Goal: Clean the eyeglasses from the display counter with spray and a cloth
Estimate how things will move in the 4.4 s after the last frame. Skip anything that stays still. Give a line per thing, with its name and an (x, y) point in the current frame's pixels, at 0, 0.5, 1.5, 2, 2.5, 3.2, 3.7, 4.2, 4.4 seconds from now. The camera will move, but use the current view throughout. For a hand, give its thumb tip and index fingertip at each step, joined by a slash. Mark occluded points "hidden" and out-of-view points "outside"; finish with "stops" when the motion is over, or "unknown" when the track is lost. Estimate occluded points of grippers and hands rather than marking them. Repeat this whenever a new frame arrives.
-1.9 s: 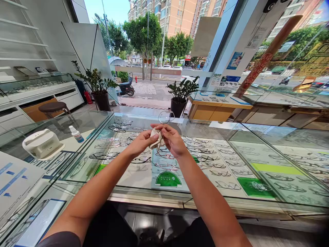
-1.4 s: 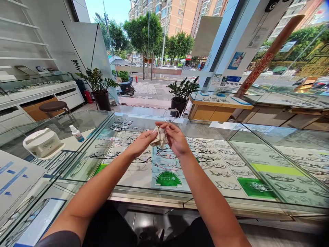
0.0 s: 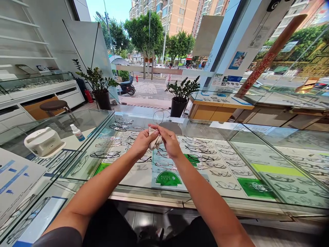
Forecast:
beige cleaning cloth: (155, 139) (156, 136) (154, 134) (156, 138) (150, 135) (150, 134) (149, 138) (152, 135) (151, 136)
left hand: (159, 131)/(158, 135) (163, 140)/(161, 137) (162, 136)/(161, 132) (157, 130)/(157, 138) (146, 120)/(150, 129) (155, 131)/(157, 126) (151, 124)/(153, 126) (156, 133)/(154, 128) (156, 131)/(153, 128)
right hand: (159, 128)/(151, 127) (161, 126)/(159, 128) (160, 128)/(159, 130) (162, 127)/(160, 127) (155, 133)/(157, 136) (155, 134)/(154, 137) (152, 135)/(151, 136) stops

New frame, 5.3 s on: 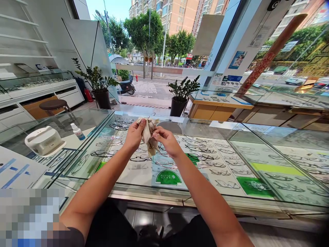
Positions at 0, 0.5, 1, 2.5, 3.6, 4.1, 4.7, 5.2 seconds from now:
beige cleaning cloth: (149, 136) (137, 139) hidden (134, 95) (139, 98) stops
thin metal-rimmed eyeglasses: (154, 126) (162, 122) (155, 128) (167, 85) (169, 87) (170, 83) stops
left hand: (145, 118)/(147, 124) (142, 120)/(141, 134) (158, 134)/(153, 117) (159, 95)/(144, 80) (164, 97)/(147, 80) (160, 94)/(148, 82) stops
right hand: (152, 134)/(154, 137) (166, 124)/(165, 129) (162, 129)/(162, 135) (181, 95)/(191, 83) (183, 97)/(191, 86) (186, 91)/(197, 76) stops

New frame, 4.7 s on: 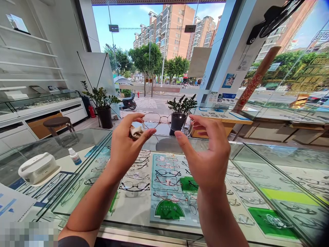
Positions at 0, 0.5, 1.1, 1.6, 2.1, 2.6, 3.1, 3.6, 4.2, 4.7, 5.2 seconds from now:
beige cleaning cloth: (136, 131) (135, 131) (134, 133) (135, 135) (133, 134) (134, 132) (136, 132) (135, 132) (135, 137) stops
thin metal-rimmed eyeglasses: (164, 121) (164, 121) (163, 120) (163, 121) (163, 120) (164, 119) (164, 119) (164, 119) (163, 120) (160, 134) (159, 136)
left hand: (155, 129)/(145, 117) (156, 129)/(144, 117) (155, 129)/(142, 116) (156, 130)/(142, 116) (156, 130)/(141, 115) (154, 127)/(141, 111) (155, 126)/(142, 109) (155, 126)/(141, 109) (154, 129)/(140, 111) (156, 139)/(153, 115) (156, 141)/(154, 115)
right hand: (178, 131)/(187, 118) (179, 131)/(188, 117) (178, 131)/(186, 117) (177, 129)/(182, 115) (181, 128)/(183, 114) (192, 123)/(188, 116) (192, 123)/(188, 119) (192, 122)/(188, 118) (190, 122)/(189, 119) (168, 136)/(166, 136) (163, 140)/(163, 143)

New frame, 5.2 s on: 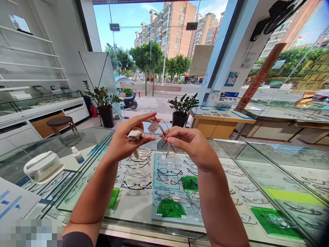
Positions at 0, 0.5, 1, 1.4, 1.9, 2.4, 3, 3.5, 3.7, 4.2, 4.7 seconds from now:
beige cleaning cloth: (135, 137) (146, 137) (134, 138) (115, 140) hidden hidden hidden hidden hidden (138, 149) (145, 159)
thin metal-rimmed eyeglasses: (161, 134) (160, 122) (151, 129) (122, 143) (123, 143) stops
black-framed eyeglasses: hidden hidden hidden (123, 147) (123, 147) (123, 147) (123, 147) (124, 145) (122, 143) (149, 137) (155, 149)
left hand: (158, 140)/(156, 114) (166, 133)/(163, 134) (153, 132)/(149, 137) (114, 145)/(114, 145) (112, 153)/(113, 151) (113, 154)/(113, 152) (117, 148)/(118, 146) (117, 147)/(117, 146) (116, 142)/(115, 142) (150, 138)/(145, 139) (156, 149)/(152, 151)
right hand: (166, 139)/(165, 142) (166, 130)/(162, 130) (165, 141)/(162, 136) (177, 142)/(178, 139) (180, 143)/(181, 142) (180, 141)/(184, 144) (184, 142)/(187, 143) (188, 144)/(188, 144) (185, 144)/(186, 145) (163, 143)/(168, 144) (161, 152)/(169, 152)

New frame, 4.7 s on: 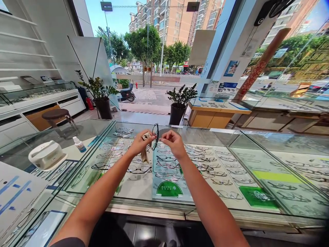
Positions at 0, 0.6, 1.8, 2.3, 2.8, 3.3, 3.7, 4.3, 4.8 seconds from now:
black-framed eyeglasses: (155, 137) (156, 139) (155, 133) (151, 131) (153, 132) (162, 142) (159, 140) (146, 129) (156, 132)
left hand: (156, 137)/(152, 139) (157, 138)/(154, 139) (153, 134)/(151, 136) (149, 130)/(149, 132) (152, 131)/(151, 134) (162, 143)/(159, 145) (161, 140)/(157, 142) (147, 128)/(145, 131) (155, 134)/(153, 136)
right hand: (161, 138)/(169, 139) (159, 140)/(167, 140) (171, 133)/(174, 136) (158, 140)/(160, 144) (167, 132)/(162, 131) (170, 133)/(165, 131) (159, 136)/(162, 136) (164, 138)/(163, 136) (154, 141)/(155, 135)

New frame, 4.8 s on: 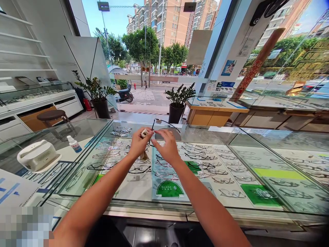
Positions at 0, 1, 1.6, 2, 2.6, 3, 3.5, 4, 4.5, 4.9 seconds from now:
beige cleaning cloth: (144, 146) (107, 157) (75, 170) (79, 162) (139, 148) (135, 156) (133, 158) (133, 156) (133, 158) (129, 148)
black-framed eyeglasses: (154, 129) (170, 124) (167, 126) (171, 125) (172, 124) (154, 134) (147, 139) (150, 137) (156, 132) (159, 130)
small spray bottle: (75, 144) (75, 144) (75, 144) (75, 132) (132, 127) (133, 138) (141, 138) (140, 138) (143, 140) (121, 126)
left hand: (154, 131)/(151, 134) (105, 133)/(108, 132) (83, 140)/(66, 141) (84, 133)/(83, 136) (138, 129)/(134, 124) (132, 124)/(136, 140) (143, 131)/(137, 145) (141, 131)/(140, 146) (144, 132)/(140, 148) (126, 126)/(126, 128)
right hand: (153, 139)/(153, 133) (157, 135)/(157, 129) (155, 136)/(156, 130) (157, 135)/(157, 129) (159, 133)/(158, 128) (149, 143)/(146, 140) (146, 151)/(142, 148) (150, 147)/(144, 144) (154, 140)/(149, 135) (157, 137)/(152, 132)

